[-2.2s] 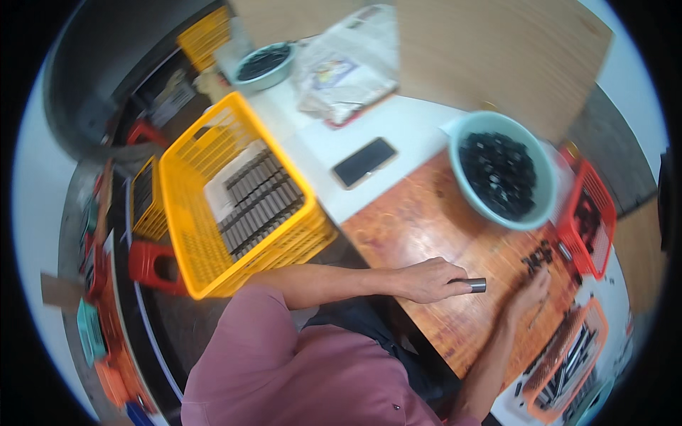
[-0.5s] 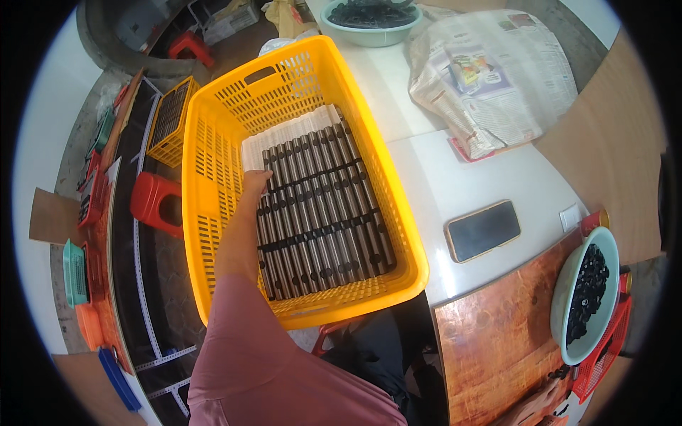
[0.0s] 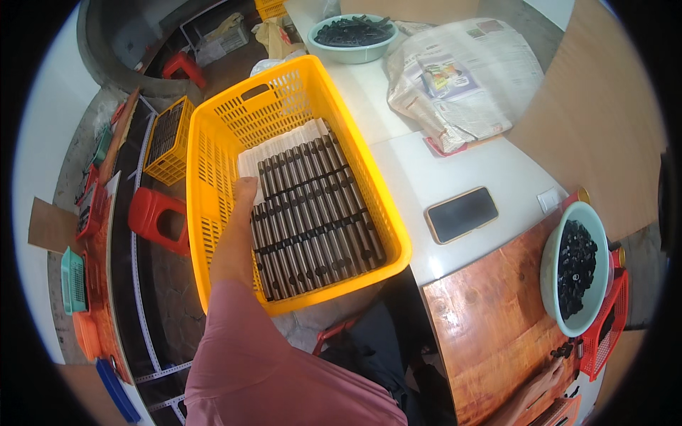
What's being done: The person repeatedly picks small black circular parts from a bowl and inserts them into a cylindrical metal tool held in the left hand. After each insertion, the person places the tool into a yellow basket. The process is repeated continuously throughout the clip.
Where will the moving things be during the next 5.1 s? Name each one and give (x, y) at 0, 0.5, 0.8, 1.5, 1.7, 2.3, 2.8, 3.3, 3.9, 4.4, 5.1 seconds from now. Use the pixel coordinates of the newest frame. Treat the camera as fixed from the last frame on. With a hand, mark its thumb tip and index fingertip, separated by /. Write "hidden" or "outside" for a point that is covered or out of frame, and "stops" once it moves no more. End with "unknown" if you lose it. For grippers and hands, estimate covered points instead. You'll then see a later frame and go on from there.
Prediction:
left hand: (257, 176)/(256, 178) (313, 90)/(313, 83) (530, 221)/(542, 212) (534, 380)/(539, 370) (536, 368)/(535, 366) (526, 382)/(535, 369) (523, 394)/(537, 373) (524, 382)/(527, 375) (527, 384)/(529, 378) (543, 359)/(537, 367) (543, 359)/(540, 363)

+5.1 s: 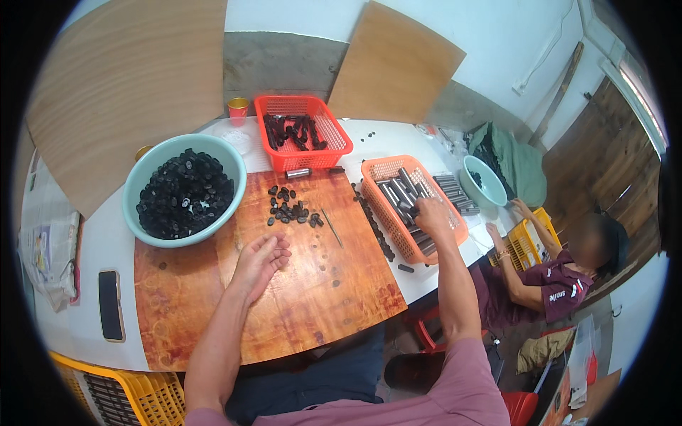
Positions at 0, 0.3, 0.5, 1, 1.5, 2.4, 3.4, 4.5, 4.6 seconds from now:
metal tube: (417, 211) (383, 193) (305, 241) (263, 249) (268, 251) (269, 251) (275, 255) stops
small black oval button: hidden hidden hidden (320, 218) (310, 225) (296, 242) (279, 241) stops
left hand: (272, 237)/(282, 236) (268, 238)/(281, 235) (274, 237)/(286, 227) (254, 233)/(268, 230) (260, 239)/(271, 231) (262, 240)/(270, 229) (270, 243)/(277, 228) (257, 236)/(284, 227) (260, 238)/(283, 228)
right hand: (421, 213)/(419, 206) (383, 195)/(383, 189) (301, 242)/(307, 228) (324, 213)/(324, 207) (311, 228)/(310, 223) (299, 247)/(298, 236) (285, 244)/(282, 233) (281, 249)/(283, 236) (281, 249)/(282, 236)

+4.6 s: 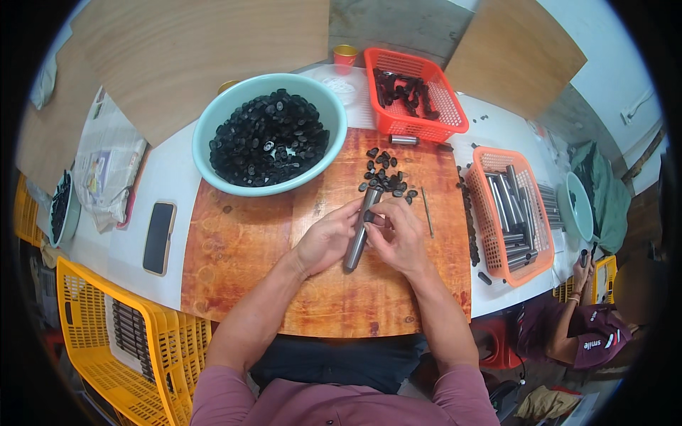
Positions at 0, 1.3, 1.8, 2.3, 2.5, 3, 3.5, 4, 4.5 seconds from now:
metal tube: (361, 229) (361, 232) (357, 237) (357, 245) (360, 241) (361, 226) (358, 222) (351, 228) (351, 230)
left hand: (350, 207)/(378, 199) (357, 215)/(378, 204) (361, 210)/(376, 211) (370, 223)/(380, 225) (374, 226)/(378, 232) (370, 229)/(373, 226) (359, 233)/(362, 211) (358, 231)/(354, 225) (356, 233)/(356, 220)
right hand: (369, 223)/(376, 209) (371, 225)/(373, 210) (365, 226)/(369, 208) (378, 212)/(377, 198) (382, 209)/(383, 192) (385, 208)/(386, 188) (379, 212)/(376, 201) (373, 209)/(370, 209) (373, 212)/(367, 209)

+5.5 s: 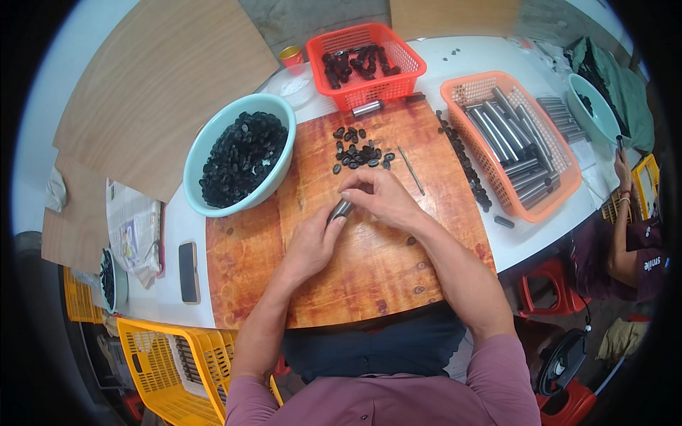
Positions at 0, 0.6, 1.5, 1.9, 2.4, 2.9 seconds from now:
metal tube: (335, 216) (335, 220) (335, 228) (333, 231) (329, 235) (342, 233)
left hand: (341, 220)/(339, 213) (338, 229)/(335, 208) (342, 233)/(339, 218) (343, 232)/(337, 217) (341, 233)/(335, 223) (347, 242)/(338, 228)
right hand: (346, 193)/(345, 192) (360, 211)/(348, 202) (335, 196)/(340, 194) (331, 185)/(337, 185) stops

